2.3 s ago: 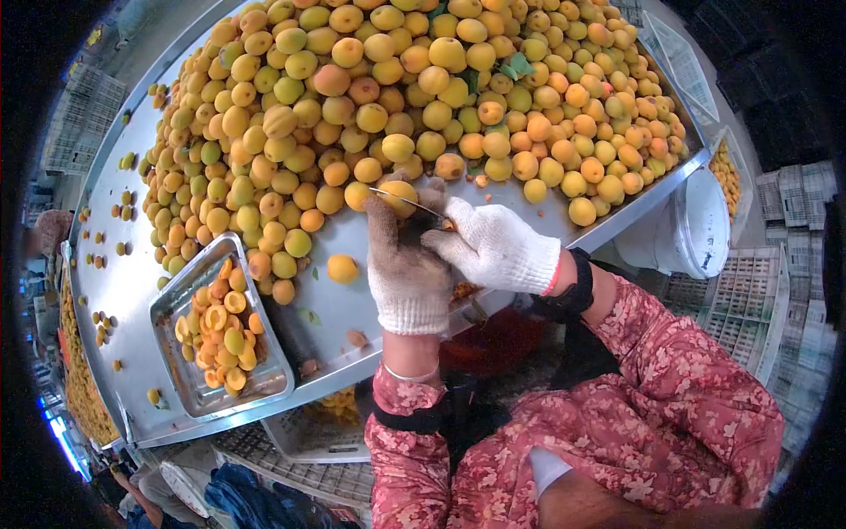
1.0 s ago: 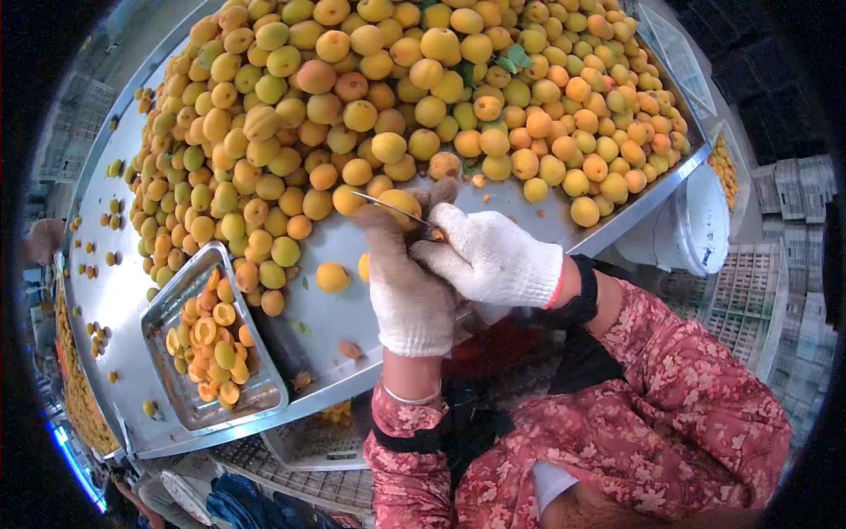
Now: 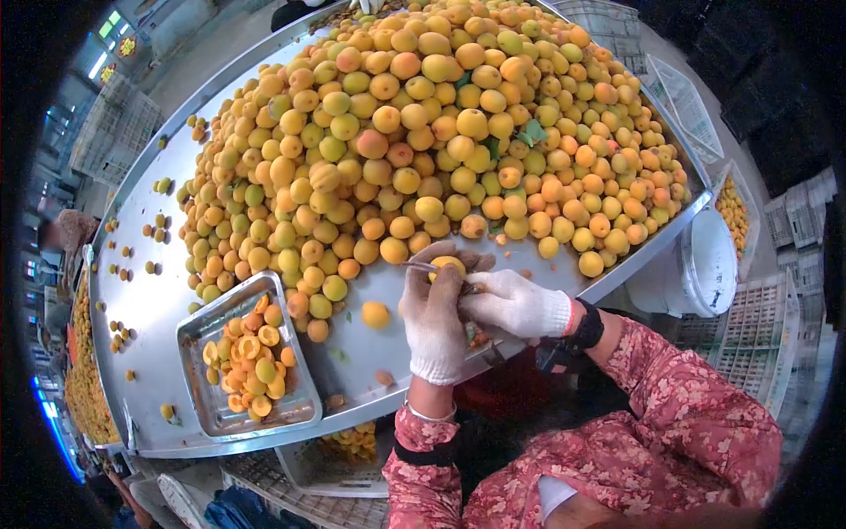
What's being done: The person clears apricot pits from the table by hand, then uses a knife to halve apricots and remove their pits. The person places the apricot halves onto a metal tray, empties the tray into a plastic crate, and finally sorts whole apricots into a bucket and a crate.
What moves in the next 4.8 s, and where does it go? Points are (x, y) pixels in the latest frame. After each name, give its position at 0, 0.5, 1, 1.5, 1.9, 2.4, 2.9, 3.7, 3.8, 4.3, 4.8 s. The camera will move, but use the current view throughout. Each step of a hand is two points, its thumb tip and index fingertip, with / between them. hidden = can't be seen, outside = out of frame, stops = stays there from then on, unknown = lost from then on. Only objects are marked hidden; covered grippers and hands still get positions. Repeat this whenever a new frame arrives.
curved knife with red handle: (456, 279) (477, 269) (482, 260) (499, 232) (503, 223) (498, 219) (495, 227) (565, 188) (587, 181) (591, 202) (546, 199)
yellow apricot: (447, 271) (466, 257) (461, 254) (480, 265) (479, 260) (476, 267) (476, 270) (476, 268) (481, 273) (499, 281) (501, 279)
left hand: (448, 268)/(450, 249) (474, 266)/(457, 231) (455, 268)/(457, 247) (491, 292)/(483, 268) (484, 272)/(474, 245) (484, 280)/(473, 250) (467, 270)/(473, 256) (484, 280)/(478, 254) (488, 278)/(483, 252) (506, 283)/(502, 264) (504, 286)/(497, 265)
right hand: (465, 306)/(462, 307) (488, 286)/(480, 234) (487, 288)/(471, 266) (488, 264)/(485, 251) (490, 255)/(482, 246) (481, 246)/(481, 238) (479, 257)/(477, 254) (534, 193)/(524, 198) (553, 178)/(543, 180) (538, 205)/(539, 186) (510, 205)/(509, 200)

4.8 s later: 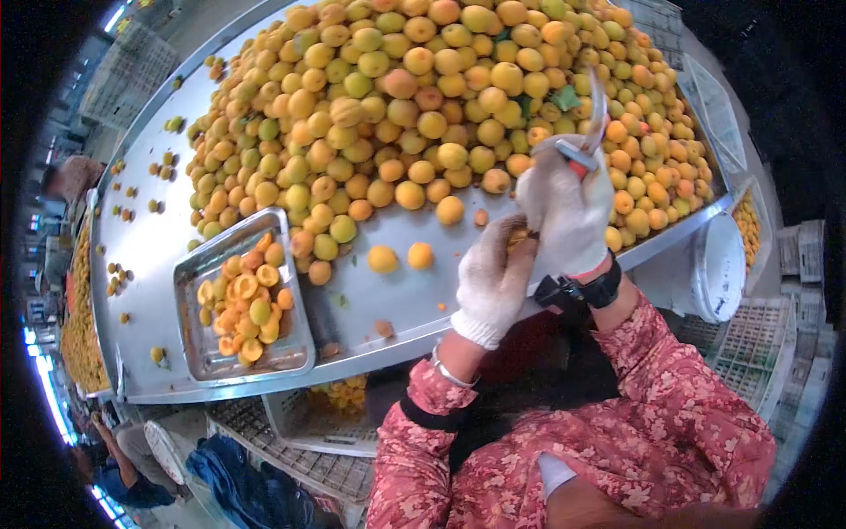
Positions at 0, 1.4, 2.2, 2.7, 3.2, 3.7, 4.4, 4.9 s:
curved knife with red handle: (584, 153) (563, 188) (541, 211) (525, 187) (516, 187) (522, 190) (506, 213) (506, 217)
yellow apricot: (521, 238) (528, 249) (519, 247) (245, 296) (274, 277) stops
yellow-orange apricot: (383, 259) (383, 259) (383, 259) (383, 259) (382, 253) (477, 200) (471, 226) (474, 234)
left hand: (526, 244)/(520, 220) (542, 254)/(544, 218) (515, 231)/(522, 235) (260, 286)/(248, 277) (394, 267)/(377, 236) (497, 215)/(490, 183) (493, 238)/(482, 205) (496, 237)/(484, 214)
right hand: (547, 154)/(545, 149) (556, 144)/(558, 171) (526, 237)/(513, 223) (525, 212)/(513, 207) (517, 209)/(505, 206) (526, 215)/(521, 208) (508, 240)/(509, 226) (507, 244)/(504, 223)

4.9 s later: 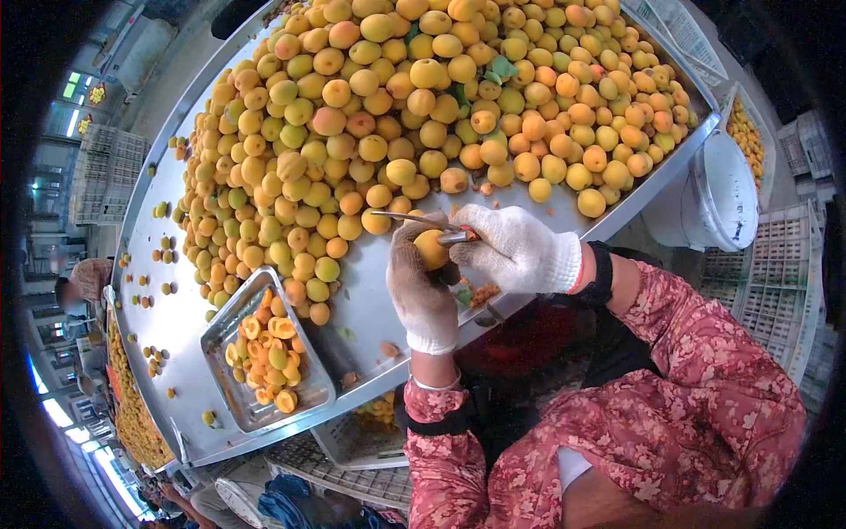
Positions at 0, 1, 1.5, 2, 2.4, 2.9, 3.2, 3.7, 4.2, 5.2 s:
curved knife with red handle: (449, 227) (454, 232) (453, 260) (450, 258) (457, 240) (445, 265) (438, 260) (440, 247) stops
yellow-orange apricot: (431, 249) (432, 258) (414, 257) (398, 254) (387, 253) (387, 259) (384, 258) (386, 243) stops
left hand: (453, 246)/(436, 226) (412, 250)/(435, 240) (380, 244)/(420, 229) (350, 254)/(401, 227) (335, 264)/(384, 227) (332, 268)/(388, 228) (331, 270)/(385, 227) (360, 255)/(385, 214) (361, 253)/(386, 206) (354, 255)/(387, 212)
right hand: (456, 256)/(451, 233) (450, 260)/(445, 258) (453, 273)/(454, 296) (457, 287)/(456, 261) (463, 270)/(462, 248) (452, 294)/(461, 271) (442, 289)/(454, 265) (442, 274)/(453, 253) stops

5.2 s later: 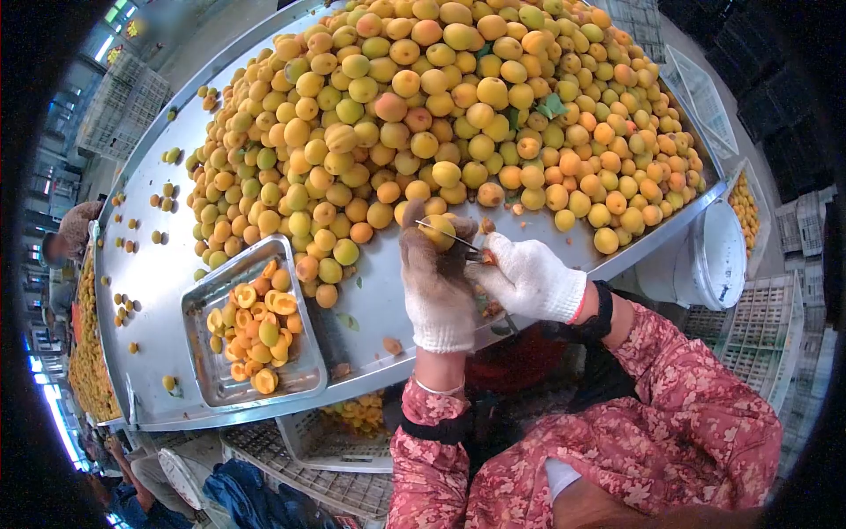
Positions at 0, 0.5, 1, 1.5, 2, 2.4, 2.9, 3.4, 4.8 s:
curved knife with red handle: (473, 249) (478, 242) (478, 244) (475, 227) (472, 236) (479, 221) (476, 221) (484, 227) (520, 200)
yellow-orange apricot: (436, 233) (448, 229) (449, 231) (448, 231) (449, 235) (463, 223) (460, 227) (457, 228) (477, 229)
left hand: (402, 236)/(435, 206) (421, 231)/(449, 202) (437, 229)/(465, 210) (455, 226)/(452, 205) (461, 227)/(456, 213) (471, 228)/(461, 201) (469, 234)/(460, 207) (469, 243)/(456, 211) (460, 219)/(460, 195)
right hand: (472, 274)/(488, 257) (476, 268)/(488, 248) (475, 268)/(487, 250) (481, 253)/(487, 244) (484, 260)/(475, 267) (496, 250)/(484, 217) (497, 250)/(480, 208) (500, 255)/(473, 209) (506, 223)/(501, 208)

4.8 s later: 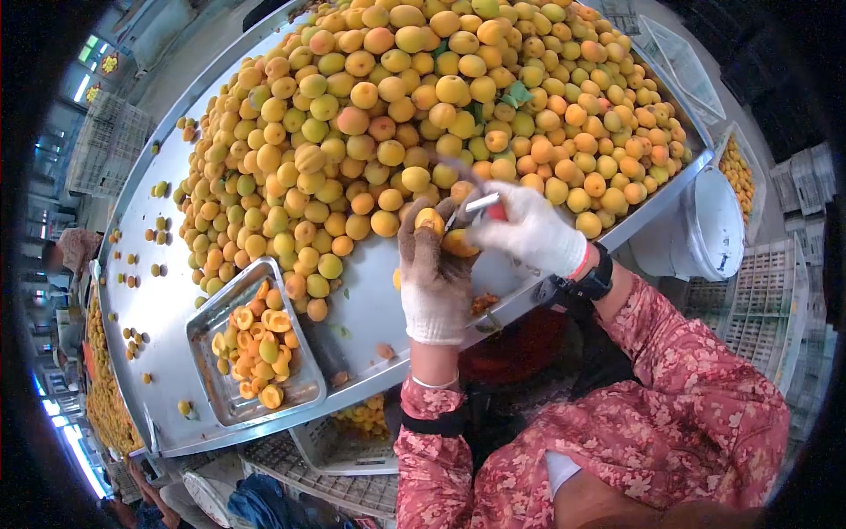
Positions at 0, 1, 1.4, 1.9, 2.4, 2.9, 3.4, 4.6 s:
curved knife with red handle: (484, 198) (528, 151) (512, 140) (517, 154) (474, 212) (474, 184) (476, 193) (468, 239)
yellow-orange apricot: (444, 233) (478, 255) (485, 265) (491, 254) (434, 256) hidden hidden hidden
orange apricot: (399, 278) (399, 278) (399, 278) (399, 278) (399, 278) (399, 278) (421, 242) (443, 256)
left hand: (425, 226)/(426, 200) (494, 251)/(476, 229) (495, 268)/(481, 235) (490, 263)/(487, 229) (437, 258)/(426, 240) (381, 274)/(364, 266) (425, 249)/(418, 221) (435, 253)/(441, 233)
right hand: (471, 225)/(467, 209) (481, 165)/(483, 160) (482, 150)/(483, 161) (501, 155)/(498, 167) (469, 247)/(467, 216) (474, 218)/(478, 206) (483, 215)/(470, 218) (470, 265)/(472, 253)

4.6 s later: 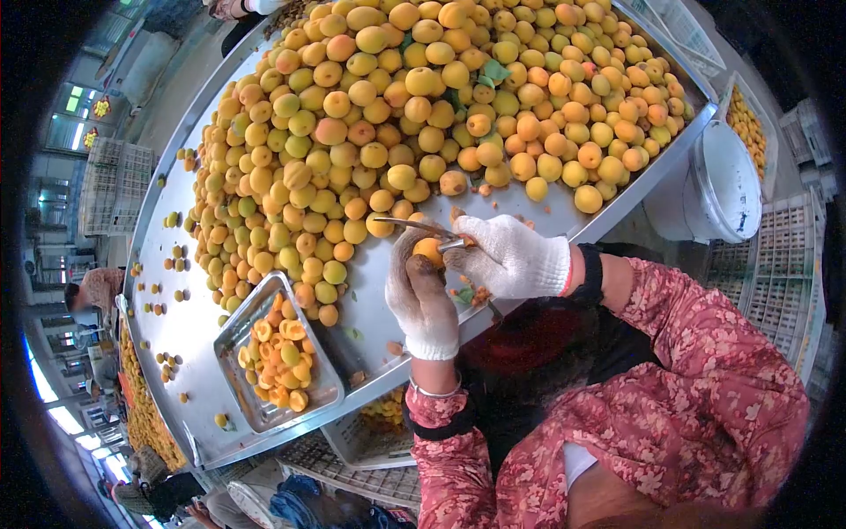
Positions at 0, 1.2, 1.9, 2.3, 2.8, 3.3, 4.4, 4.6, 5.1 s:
curved knife with red handle: (447, 235) (446, 228) (440, 238) (437, 234) (428, 238) stops
orange apricot: (428, 254) (411, 228) (402, 235) stops
left hand: (413, 254)/(423, 232) (445, 226)/(408, 200) (380, 239)/(396, 210) (393, 227)/(381, 199) (360, 241)/(384, 201) (373, 243)/(396, 205) (379, 243)/(409, 206) (375, 242)/(400, 207) (371, 245)/(401, 204)
right hand: (449, 262)/(454, 249) (453, 253)/(455, 238) (446, 262)/(440, 239) (440, 260)/(445, 241) (434, 263)/(436, 237) (432, 266)/(441, 245) stops

